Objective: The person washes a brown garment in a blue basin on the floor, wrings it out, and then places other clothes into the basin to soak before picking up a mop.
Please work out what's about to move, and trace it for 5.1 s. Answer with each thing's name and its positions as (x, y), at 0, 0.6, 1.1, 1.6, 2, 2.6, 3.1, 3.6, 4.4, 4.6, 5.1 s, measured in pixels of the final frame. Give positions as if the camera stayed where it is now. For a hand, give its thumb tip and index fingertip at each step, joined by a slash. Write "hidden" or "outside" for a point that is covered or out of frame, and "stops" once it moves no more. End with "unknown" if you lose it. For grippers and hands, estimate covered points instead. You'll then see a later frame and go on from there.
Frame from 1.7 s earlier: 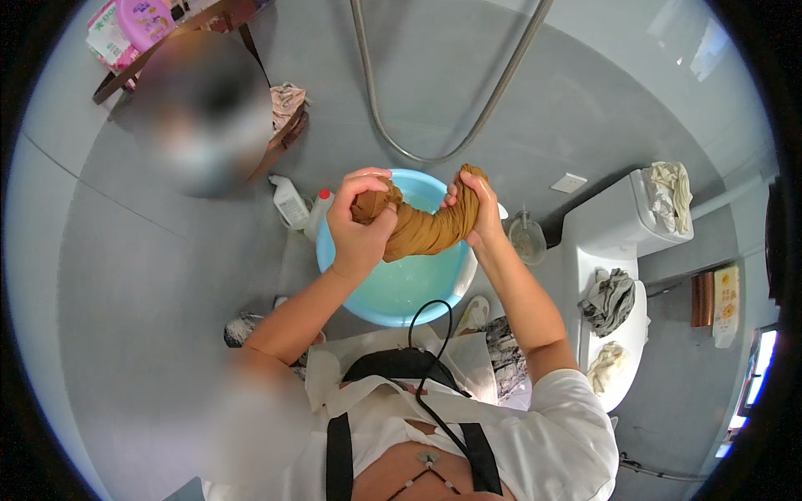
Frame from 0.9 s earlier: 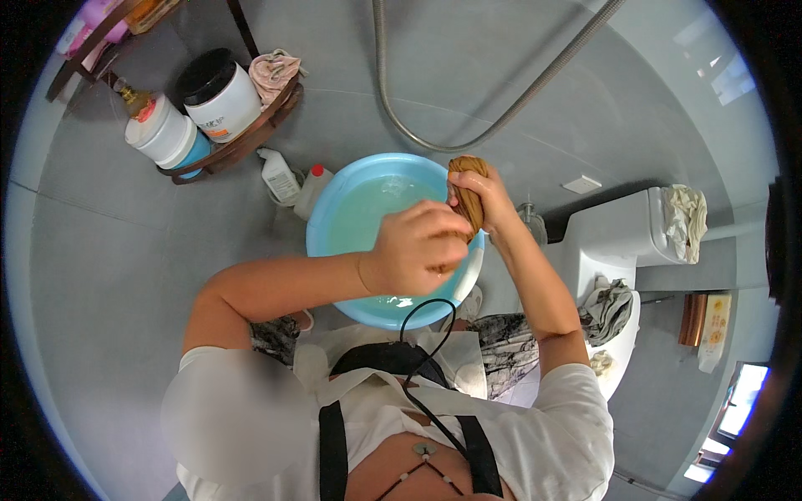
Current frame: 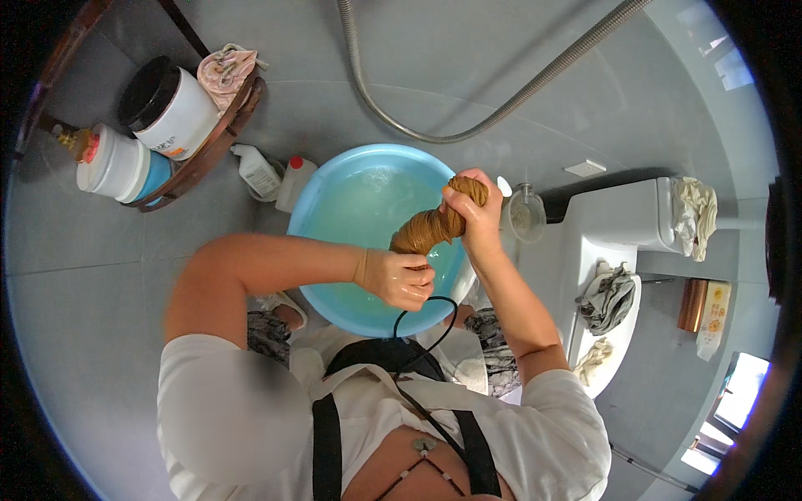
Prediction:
brown garment: (435, 223) (438, 223) (507, 222) (498, 210) (576, 255) (649, 327) (655, 325) (629, 314) stops
left hand: (415, 293)/(413, 288) (378, 187)/(376, 178) (451, 269)/(444, 209) (509, 216)/(491, 162) (571, 235)/(572, 205) (637, 310)/(630, 304) (584, 245)/(582, 244) (512, 221)/(515, 219) (323, 221)/(316, 200) (305, 227)/(282, 201) (309, 247)/(290, 222)
right hand: (447, 189)/(456, 186) (523, 185)/(517, 186) (631, 190)/(611, 181) (567, 240)/(536, 203) (588, 273)/(600, 228) (633, 345)/(651, 333) (644, 334)/(655, 333) (610, 347)/(618, 344) (468, 245)/(487, 213) (464, 237)/(485, 207) (466, 256)/(485, 228)

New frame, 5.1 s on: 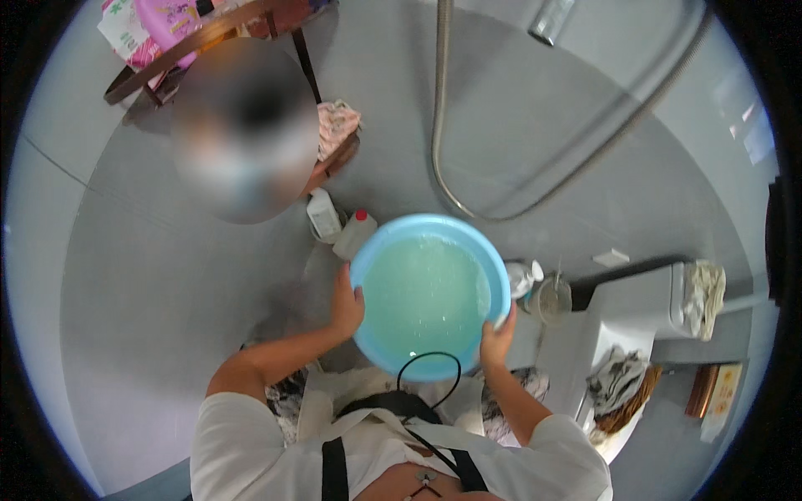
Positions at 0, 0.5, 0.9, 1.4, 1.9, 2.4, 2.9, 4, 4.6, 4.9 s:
left hand: (357, 288)/(345, 263) (355, 291)/(343, 268) (355, 299)/(344, 278) (195, 384)/(197, 376) (194, 397)/(198, 385) (205, 463)/(207, 453) outside/(187, 495) outside/(191, 495) (243, 468)/(252, 455) (271, 407)/(287, 400)
right hand: (489, 324)/(510, 301) (485, 328)/(508, 303) (488, 325)/(506, 304) (525, 287)/(522, 274) (556, 428)/(555, 420) (509, 500)/(510, 492) outside outside outside outside

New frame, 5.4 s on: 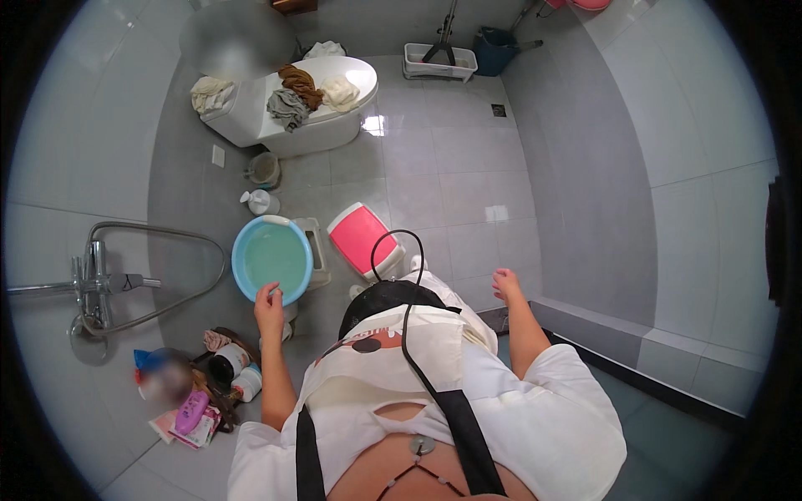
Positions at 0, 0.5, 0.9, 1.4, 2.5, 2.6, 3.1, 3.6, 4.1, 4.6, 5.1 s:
blue plastic basin: (272, 259) (272, 259) (272, 259) (272, 259) (272, 259) (272, 259) (272, 259) (280, 262) (286, 265) (300, 254) (328, 199)
left hand: (277, 293)/(277, 286) (288, 316)/(287, 309) (306, 270)/(306, 262) (319, 228)/(319, 218) (295, 292)/(293, 287) (290, 297)/(288, 292) (269, 317)/(269, 313) (282, 310)/(280, 316) (268, 316)/(275, 309) (269, 302)/(273, 296) (267, 234)/(276, 227)
right hand: (492, 275)/(496, 271) (512, 241)/(512, 237) (530, 291)/(530, 288) (534, 309)/(533, 307) (479, 209)/(476, 208) (469, 203)/(467, 201) (298, 229)/(298, 230) (304, 229)/(302, 217) (297, 228)/(299, 224) (323, 217)/(326, 212) (374, 176)/(382, 173)

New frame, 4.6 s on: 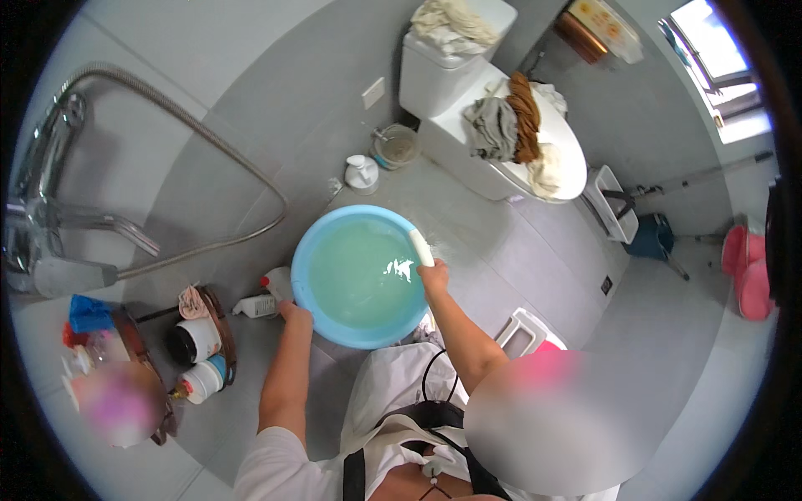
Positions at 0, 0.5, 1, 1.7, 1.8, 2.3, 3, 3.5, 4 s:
blue plastic basin: (362, 277) (453, 275) (546, 261) (633, 283) (633, 287) (621, 282) (586, 289) (574, 294) (570, 295)
left hand: (286, 289)/(295, 283) (357, 250)/(371, 247) (491, 211)/(500, 213) (632, 225)/(631, 231) (633, 230)/(632, 236) (628, 228)/(621, 233) (593, 249)/(585, 251) (582, 257)/(575, 257) (580, 259)/(573, 258)
right hand: (420, 269)/(426, 264) (512, 299)/(518, 298) (584, 297)/(585, 298) (633, 326)/(630, 331) (630, 330)/(627, 336) (615, 322)/(612, 329) (584, 324)/(580, 330) (569, 328)/(566, 332) (564, 329)/(561, 333)

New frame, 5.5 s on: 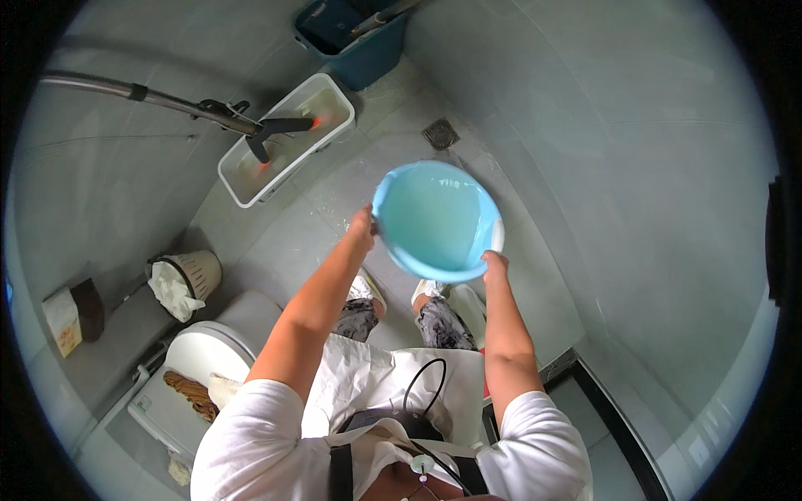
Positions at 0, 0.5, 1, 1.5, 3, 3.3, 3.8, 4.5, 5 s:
blue plastic basin: (437, 222) (460, 225) (484, 233) (499, 238) (232, 294) (139, 309) (124, 334) (164, 443) outside
left hand: (370, 205)/(381, 213) (275, 313)/(285, 310) (276, 404)/(284, 404) (299, 424)/(305, 421) (221, 429)/(220, 420) (244, 434)/(243, 428) (223, 433)/(223, 425) (221, 480)/(227, 469) outside
right hand: (482, 254)/(485, 250) (490, 245)/(493, 247) (518, 239)/(519, 244) (524, 224)/(529, 231) (248, 289)/(254, 265) (171, 327)/(158, 320) (84, 289)/(93, 286) (104, 385)/(114, 386) (217, 500)/(222, 498)

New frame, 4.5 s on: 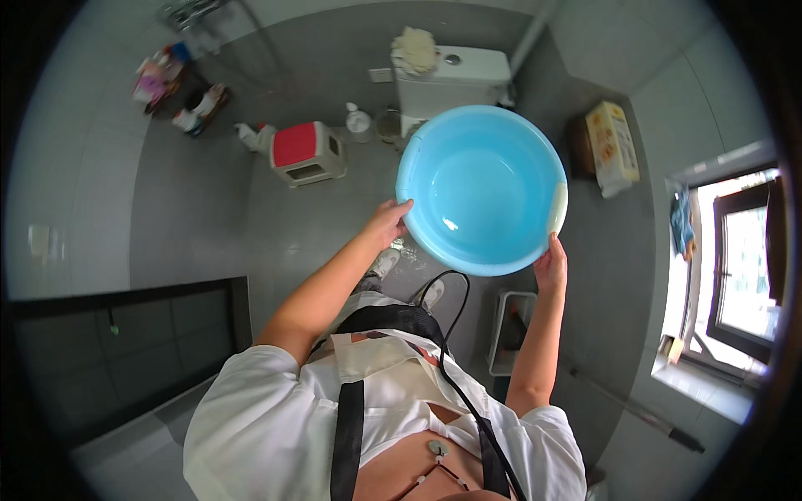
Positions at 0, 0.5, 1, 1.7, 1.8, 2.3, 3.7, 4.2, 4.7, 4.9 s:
blue plastic basin: (481, 190) (312, 146) (237, 136) (238, 105) (239, 105) (245, 103) (243, 100) (236, 100) (276, 105) (305, 120)
chrome faucet lever: (204, 36) (204, 36) (204, 36) (222, 33) (221, 34) (274, 23) (217, 27) (213, 27) (195, 32) (195, 32)
left hand: (412, 200)/(412, 203) (275, 188)/(284, 189) (220, 175)/(224, 177) (217, 137)/(221, 141) (219, 137)/(222, 142) (219, 128)/(223, 132) (220, 124)/(223, 127) (215, 126)/(219, 127) (242, 129)/(248, 127) (257, 137)/(267, 131)
right hand: (554, 234)/(544, 232) (382, 117)/(381, 126) (265, 75)/(273, 61) (209, 53)/(210, 43) (206, 53)/(207, 43) (294, 84)/(307, 75) (216, 40)/(224, 32) (229, 43)/(241, 37) (300, 133)/(306, 145) (310, 176)/(319, 178)

